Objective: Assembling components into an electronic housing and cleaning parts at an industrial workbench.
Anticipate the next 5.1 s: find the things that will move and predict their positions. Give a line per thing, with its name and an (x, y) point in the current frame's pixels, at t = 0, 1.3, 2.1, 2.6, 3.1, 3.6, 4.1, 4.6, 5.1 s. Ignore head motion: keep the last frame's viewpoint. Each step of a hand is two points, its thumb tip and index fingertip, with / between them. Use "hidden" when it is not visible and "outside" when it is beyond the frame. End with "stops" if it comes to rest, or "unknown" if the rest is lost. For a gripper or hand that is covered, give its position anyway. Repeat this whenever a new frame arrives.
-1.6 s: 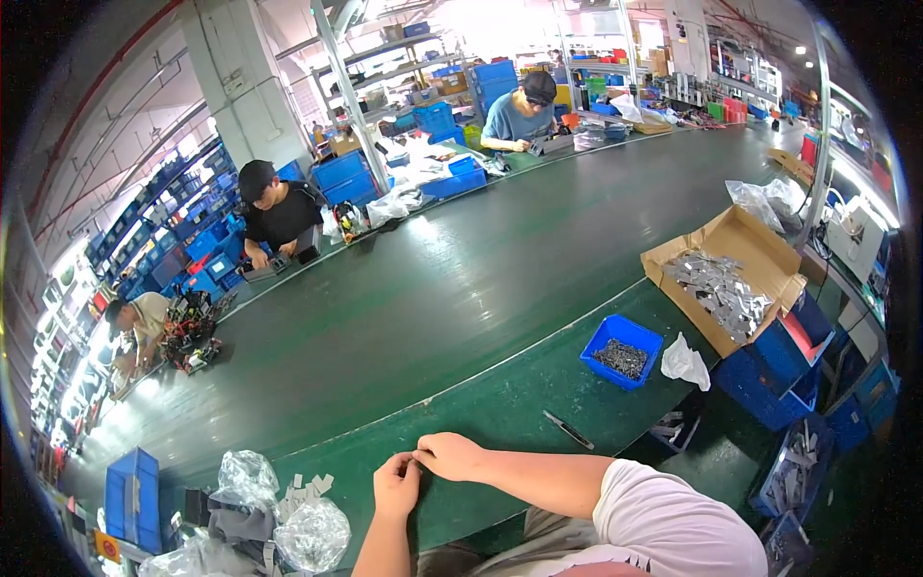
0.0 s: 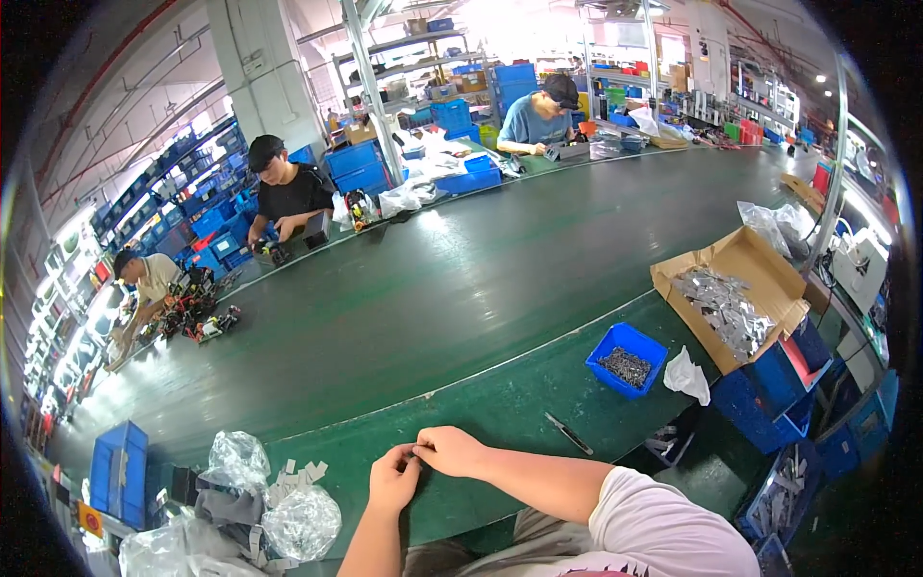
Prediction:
black electronic housing with circuit board: (216, 326) (267, 388) (329, 333) (343, 349) (417, 488) (396, 482) (418, 483) (427, 494) (430, 497)
small metal screw: (412, 449) (425, 454) (426, 458) (421, 444) (494, 451) (505, 474) (504, 467) stops
left hand: (415, 459)/(415, 449) (237, 413)/(232, 415) (331, 357)/(316, 352) (347, 366)/(326, 376) (423, 528)/(399, 534) (374, 533)/(333, 505) (397, 542)/(342, 508) (374, 543)/(332, 522) (380, 544)/(334, 523)
right hand: (415, 452)/(423, 452) (425, 461)/(436, 458) (427, 463)/(437, 460) (423, 450)/(435, 450) (486, 462)/(484, 459) (507, 479)/(501, 485) (505, 470)/(501, 480) (501, 478)/(506, 480) (512, 468)/(504, 479)

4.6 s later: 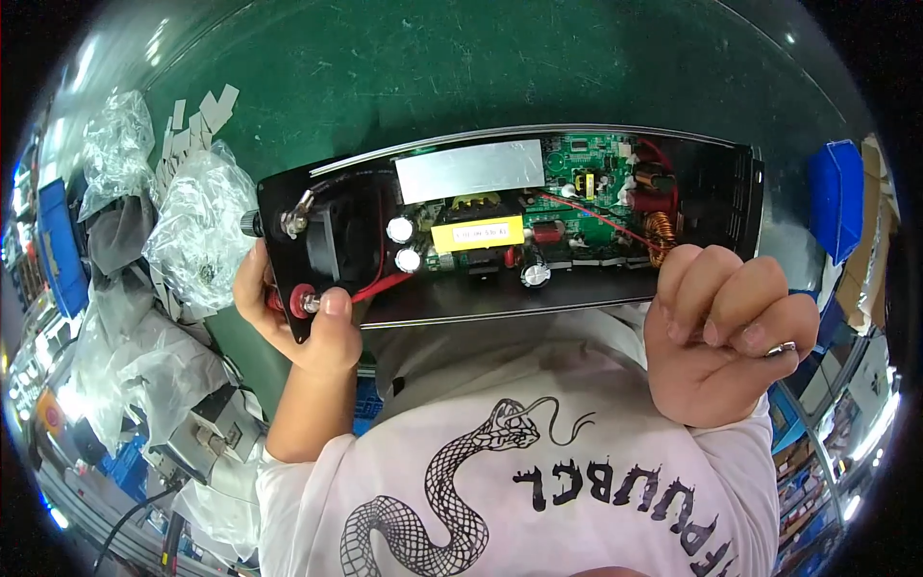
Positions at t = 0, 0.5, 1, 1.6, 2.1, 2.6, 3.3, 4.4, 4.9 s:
black electronic housing with circuit board: (508, 231) (511, 229) (510, 226) (508, 227) (510, 227) (509, 223) (500, 172) stops
small metal screw: (782, 348) (783, 352) (789, 348) (786, 354) (782, 353) (768, 348) (541, 393) (597, 226) (602, 228)
left hand: (332, 292)/(244, 238) (345, 298)/(249, 243) (336, 295)/(246, 241) (335, 296)/(244, 241) (346, 295)/(249, 242) (308, 328)/(233, 214) (516, 413)/(539, 417) (521, 332)/(532, 316) (515, 275)/(547, 248)
right hand: (756, 373)/(743, 348) (793, 386)/(745, 352) (798, 378)/(748, 350) (797, 380)/(748, 348) (768, 363)/(749, 351) (773, 376)/(739, 336) (545, 398)/(551, 388) (602, 245)/(609, 234) (602, 245)/(609, 240)

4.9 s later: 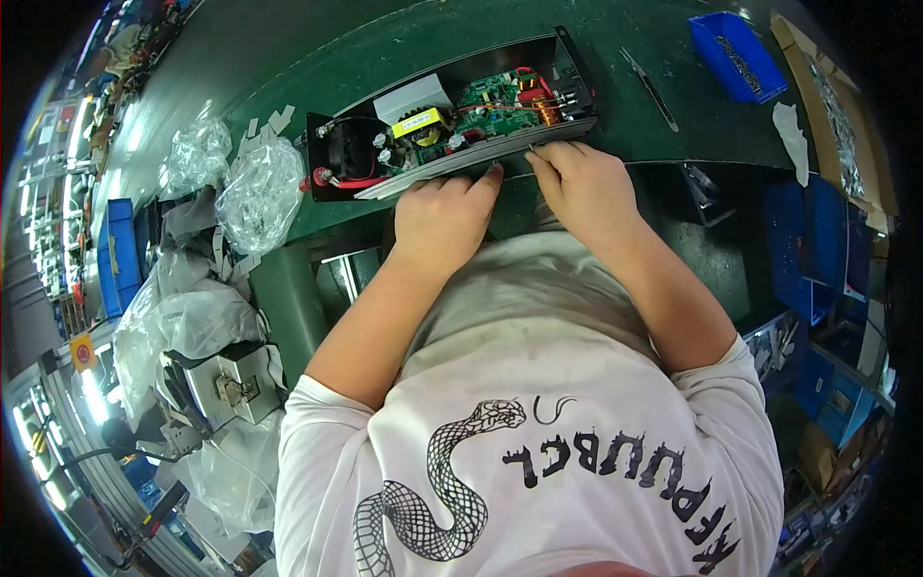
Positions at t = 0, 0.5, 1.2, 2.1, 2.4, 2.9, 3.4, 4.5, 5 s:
black electronic housing with circuit board: (444, 123) (444, 123) (444, 123) (448, 125) (447, 135) (454, 139) stops
black tweezers: (649, 89) (649, 89) (649, 89) (649, 89) (649, 89) (649, 89) (649, 89) (575, 138) (569, 139)
left hand: (478, 200)/(494, 171) (480, 194)/(496, 162) (484, 189)/(488, 173) (486, 172)/(475, 152) (478, 177)/(475, 159) (472, 179)/(473, 164) (481, 203)/(475, 180) (512, 185)/(514, 153) (514, 184)/(514, 151)
right hand: (535, 161)/(541, 158) (536, 159)/(542, 155) (535, 160)/(548, 157) (547, 162)/(558, 139) (546, 166)/(557, 146) (549, 167)/(564, 153) (565, 193)/(577, 164) (596, 162)/(590, 154) (601, 158)/(591, 152)

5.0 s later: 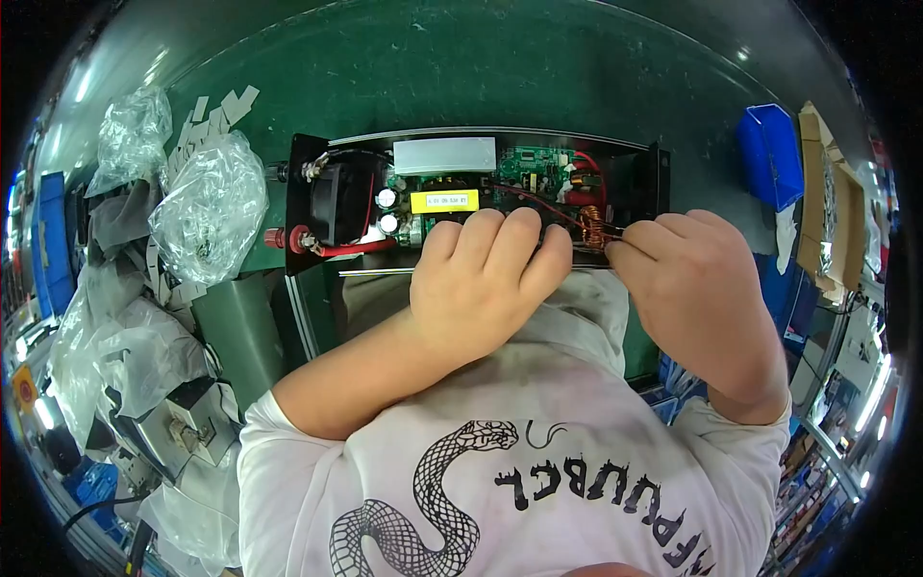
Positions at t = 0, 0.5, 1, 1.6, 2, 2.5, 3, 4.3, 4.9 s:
black electronic housing with circuit board: (473, 199) (460, 204) (480, 202) (475, 186) (463, 168) (440, 150) (445, 144) (441, 144) (433, 137)
black tweezers: (611, 235) outside hidden hidden hidden hidden hidden (704, 171) (702, 174)
left hand: (536, 265)/(550, 234) (505, 266)/(516, 243) (506, 263)/(501, 247) (526, 246)/(523, 233) (518, 229)/(516, 208) (506, 202)/(502, 183) (506, 181)/(498, 176) (471, 209)/(475, 182) (474, 184)/(475, 176)
right hand: (639, 267)/(631, 257) outside unknown

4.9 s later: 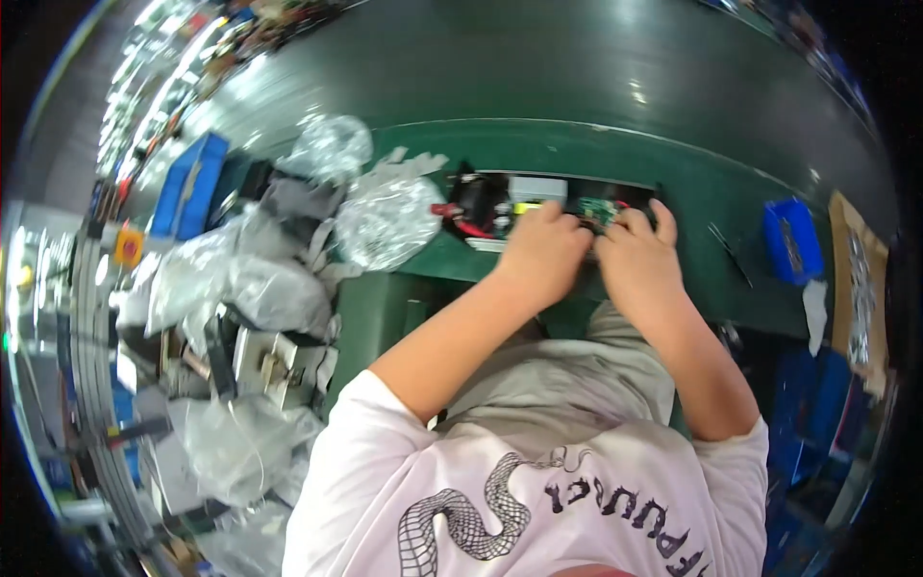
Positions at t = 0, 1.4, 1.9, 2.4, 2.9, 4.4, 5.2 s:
small metal screw: hidden hidden hidden (348, 242) (527, 316) (539, 271) hidden
left hand: (573, 253)/(575, 248) (437, 235)/(428, 232) (377, 248)/(374, 248) (365, 239)/(352, 231) (520, 314)/(504, 313) (513, 305)/(495, 308) (516, 306)/(502, 312)
right hand: (612, 253)/(609, 251) (629, 321)/(632, 303) (592, 360)/(592, 346) (597, 361)/(600, 344) (536, 328)/(537, 316) (545, 285)/(543, 279) (547, 263)/(551, 257)

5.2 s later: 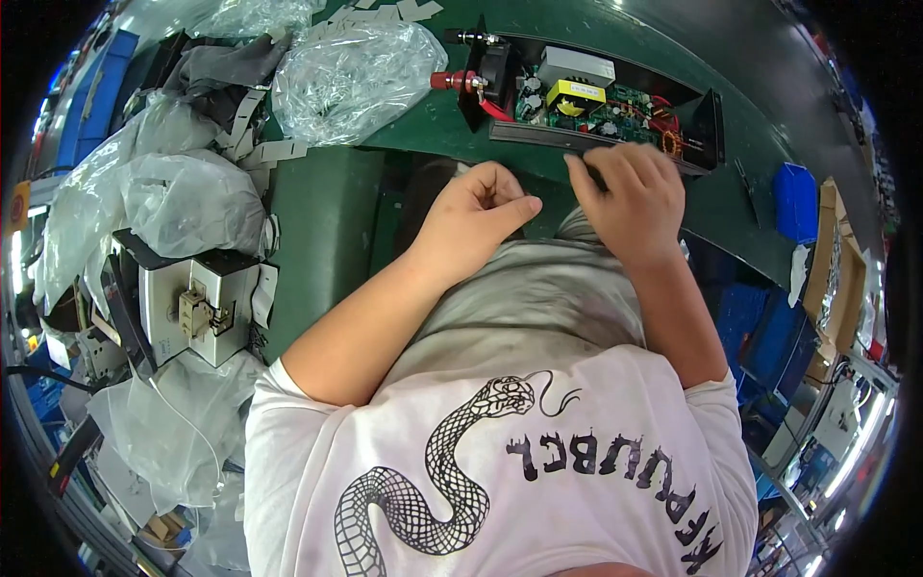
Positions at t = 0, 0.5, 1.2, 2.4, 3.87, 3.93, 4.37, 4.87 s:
black electronic housing with circuit board: (598, 105) (595, 107) outside outside stops
gray cloth: (224, 66) (224, 66) (224, 66) (579, 141) (577, 168) (577, 172) (586, 69) (184, 73)
left hand: (536, 203)/(515, 209) (544, 215)/(524, 219) (547, 220)/(535, 212) (538, 56)/(618, 10) (603, 153)/(629, 169) (607, 176)/(620, 189) (494, 138)/(472, 128) (530, 174)/(517, 159)
right hand: (578, 154)/(589, 149) (579, 154)/(577, 130) outside (522, 317)/(485, 241) (609, 182)/(606, 128) (612, 192)/(603, 148) (598, 10)/outside outside

